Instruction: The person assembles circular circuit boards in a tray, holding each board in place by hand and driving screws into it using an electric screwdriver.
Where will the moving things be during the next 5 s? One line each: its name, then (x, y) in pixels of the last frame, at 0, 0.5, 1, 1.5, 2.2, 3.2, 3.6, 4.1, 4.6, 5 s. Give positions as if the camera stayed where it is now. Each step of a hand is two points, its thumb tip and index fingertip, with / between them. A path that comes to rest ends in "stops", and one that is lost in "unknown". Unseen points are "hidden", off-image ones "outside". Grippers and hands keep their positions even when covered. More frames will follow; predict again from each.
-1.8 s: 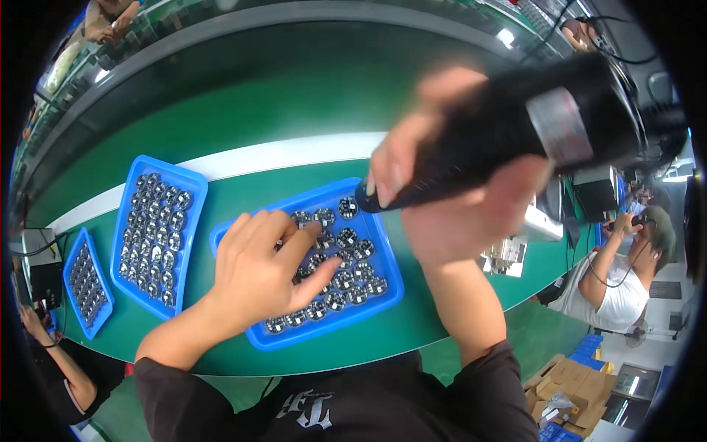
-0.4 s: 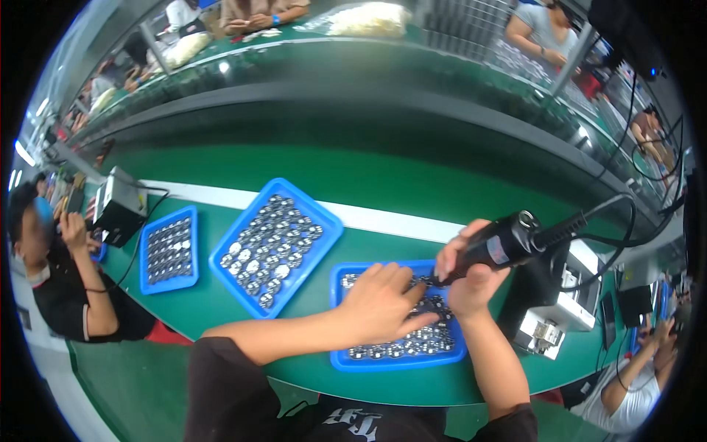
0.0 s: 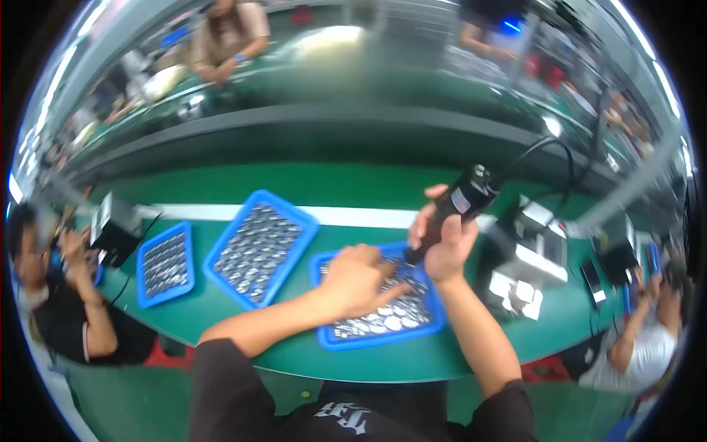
black electric screwdriver: (453, 210) (611, 271) (579, 264) (460, 202) (450, 204) (444, 224) (612, 274) (584, 279) (616, 274) (598, 285)
left hand: (403, 290)/(390, 270) (394, 283)/(388, 264) (397, 287)/(388, 266) (398, 289)/(388, 267) (394, 291)/(385, 266) (391, 288)/(380, 268) (390, 278)/(382, 267) (362, 275)/(362, 266) (369, 294)/(361, 265) (369, 283)/(359, 260)
right hand: (466, 223)/(433, 189) (640, 289)/(595, 245) (621, 278)/(550, 239) (506, 218)/(422, 185) (488, 217)/(404, 201) (482, 244)/(411, 202) (639, 287)/(592, 246) (627, 294)/(568, 251) (649, 295)/(597, 231) (625, 302)/(577, 256)

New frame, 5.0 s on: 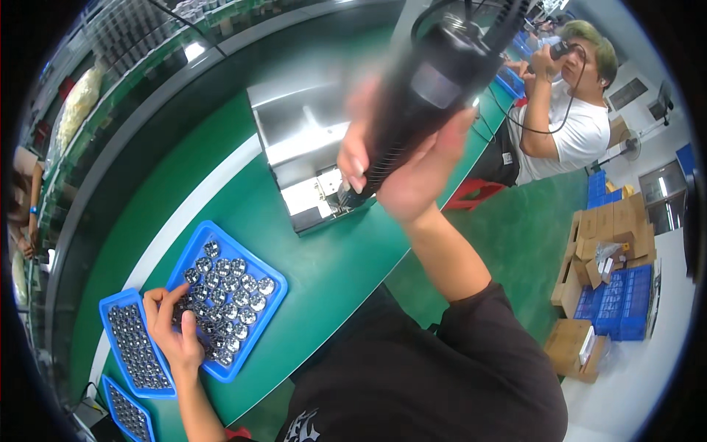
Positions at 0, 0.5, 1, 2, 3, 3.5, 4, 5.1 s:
black electric screwdriver: (416, 108) (496, 53) (434, 82) (425, 199) (240, 189) (125, 212) (130, 222) (455, 93)
left hand: (190, 313)/(180, 290) (192, 311)/(182, 291) (183, 303)/(183, 287) (186, 304)/(183, 290) (209, 306)/(189, 289) (226, 307)/(196, 283) (224, 307)/(196, 283) (201, 300)/(185, 279)
right hand: (490, 103)/(351, 97) (547, 96)/(395, 4) (522, 89)/(337, 89) (468, 205)/(366, 186) (388, 161)/(157, 128) (125, 221)/(118, 218) (126, 236)/(125, 225) (540, 106)/(374, 68)

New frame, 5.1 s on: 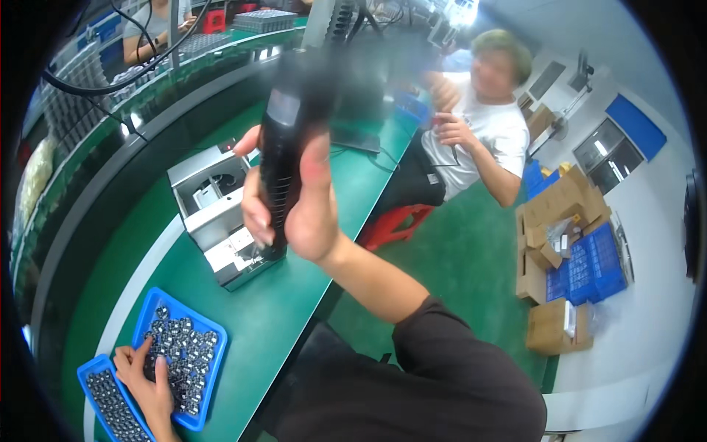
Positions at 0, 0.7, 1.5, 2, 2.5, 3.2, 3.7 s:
black electric screwdriver: (285, 149) (264, 273) (260, 340) (265, 333) (238, 353) (270, 314) (254, 344)
left hand: (163, 360)/(146, 343) (130, 426)/(91, 406) unknown
right hand: (342, 134)/(237, 146) (335, 207)/(280, 235) (268, 317)/(233, 345) (270, 313)/(244, 339) (239, 353)/(223, 365) (278, 292)/(243, 320) (257, 331)/(235, 358)

